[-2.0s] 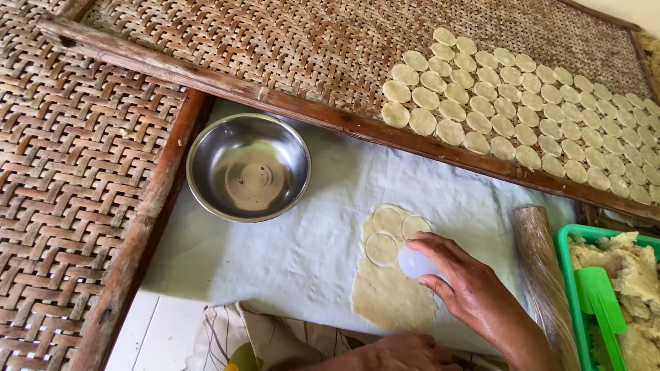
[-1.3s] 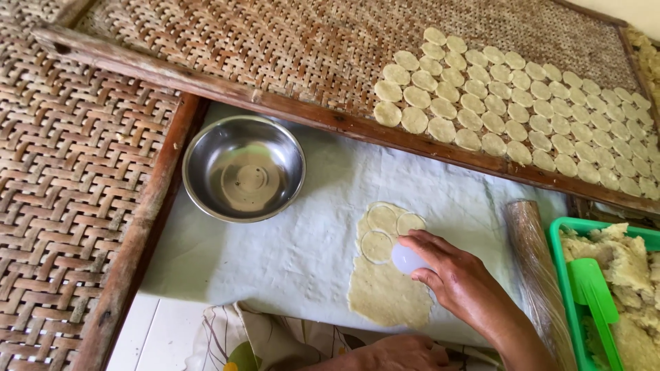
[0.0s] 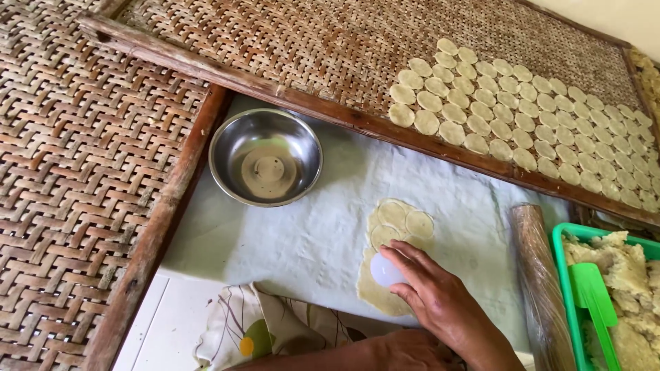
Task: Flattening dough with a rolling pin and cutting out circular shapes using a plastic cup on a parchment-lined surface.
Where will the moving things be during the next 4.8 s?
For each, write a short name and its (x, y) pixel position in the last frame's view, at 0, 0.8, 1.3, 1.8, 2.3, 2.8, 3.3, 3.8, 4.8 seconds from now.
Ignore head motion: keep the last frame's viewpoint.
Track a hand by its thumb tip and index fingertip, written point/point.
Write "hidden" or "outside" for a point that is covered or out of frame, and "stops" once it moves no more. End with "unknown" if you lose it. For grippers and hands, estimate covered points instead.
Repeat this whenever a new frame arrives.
small translucent plastic cup: (388, 269) (385, 262) (436, 244) (414, 268) (384, 263) (424, 245) (381, 262) (379, 259) (463, 273)
left hand: outside/(457, 363) outside/(458, 370) outside outside/(458, 370) outside/(462, 364) outside outside outside outside
right hand: (393, 293)/(383, 249) (388, 287)/(378, 244) (437, 272)/(435, 228) (419, 292)/(411, 250) (390, 286)/(381, 244) (426, 269)/(425, 226) (387, 287)/(378, 245) (386, 285)/(374, 240) (468, 299)/(469, 254)

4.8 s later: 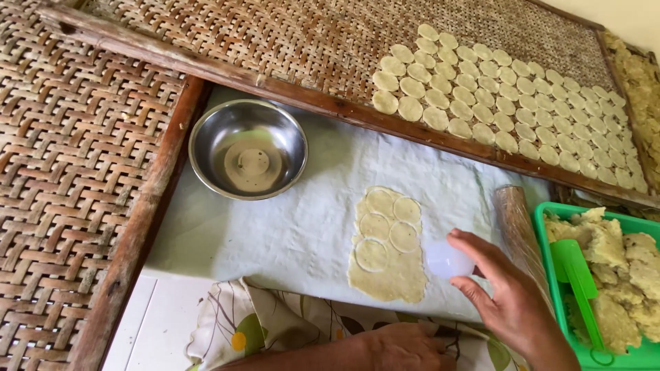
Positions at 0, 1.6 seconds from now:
small translucent plastic cup: (448, 260) (400, 274)
right hand: (453, 284)/(452, 241) (407, 298)/(394, 259)

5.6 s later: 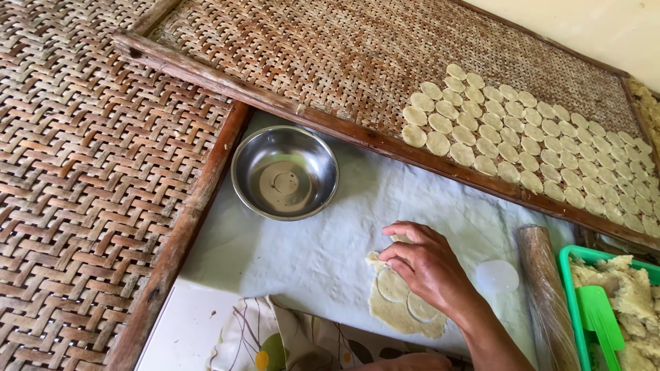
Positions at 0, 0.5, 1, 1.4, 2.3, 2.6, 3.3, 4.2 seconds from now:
pale dough trimmings: (379, 264) (378, 278) (381, 308) (382, 328) (431, 347) (426, 361) (476, 340) (471, 320)
right hand: (392, 266)/(387, 264) (382, 290)/(382, 282) (386, 312)/(392, 303) (384, 329)/(382, 312) (453, 366)/(435, 334) outside/(422, 346) (496, 368)/(502, 326) (498, 338)/(481, 307)

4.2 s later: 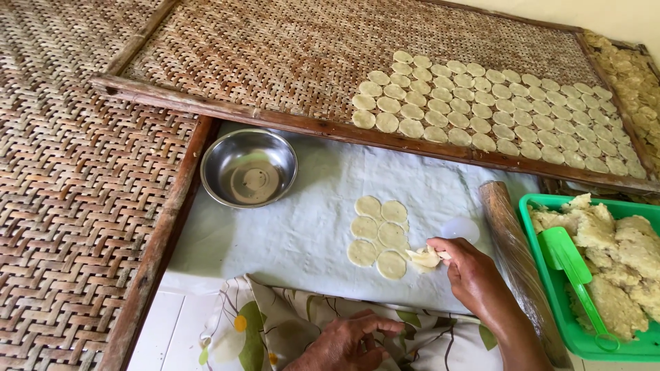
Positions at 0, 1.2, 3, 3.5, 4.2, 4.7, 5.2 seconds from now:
pale dough trimmings: (426, 258) (425, 260) hidden (414, 248) hidden hidden hidden
left hand: (375, 355)/(399, 334) outside/(428, 360) unknown
right hand: (451, 269)/(432, 244) (438, 263)/(429, 254) (284, 188)/(282, 167) (353, 235)/(338, 210) (377, 228)/(354, 204) (411, 236)/(384, 221) (398, 235)/(374, 218)

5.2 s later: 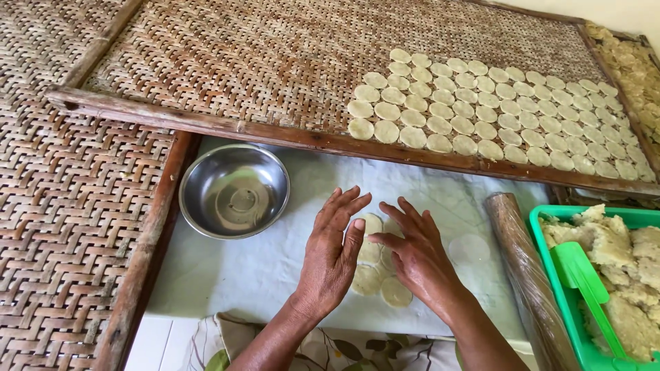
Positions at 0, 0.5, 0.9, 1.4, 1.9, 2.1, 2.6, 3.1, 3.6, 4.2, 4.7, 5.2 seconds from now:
left hand: (365, 223)/(368, 199) (365, 225)/(370, 203) (366, 226)/(373, 205) (367, 227)/(376, 208) (366, 227)/(375, 208) (367, 227)/(376, 210) (368, 228)/(377, 210) (369, 229)/(378, 210) (371, 228)/(378, 210) (371, 230)/(378, 212) (368, 229)/(377, 212) (374, 231)/(383, 214)
right hand: (399, 258)/(372, 239) (391, 255)/(371, 238) (389, 254)/(372, 237) (395, 252)/(371, 234) (409, 247)/(383, 236) (411, 251)/(385, 240) (402, 248)/(387, 240) (401, 251)/(386, 240) (396, 252)/(376, 235) (388, 247)/(377, 232) (413, 243)/(413, 235) (454, 275)/(455, 266)

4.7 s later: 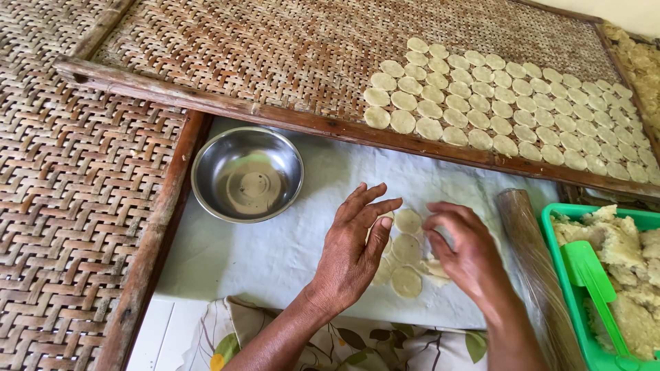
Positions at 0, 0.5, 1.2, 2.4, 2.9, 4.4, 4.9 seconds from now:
left hand: (391, 222)/(399, 205) (398, 225)/(406, 208) (398, 226)/(404, 207) (402, 227)/(408, 209) (359, 261)/(362, 262) (361, 264)/(371, 258) (362, 262)/(368, 259)
right hand: (428, 238)/(429, 231) (468, 273)/(469, 264) (411, 269)/(387, 250) (409, 267)/(384, 246) (401, 273)/(385, 262) (421, 275)/(390, 258) (403, 268)/(394, 263)

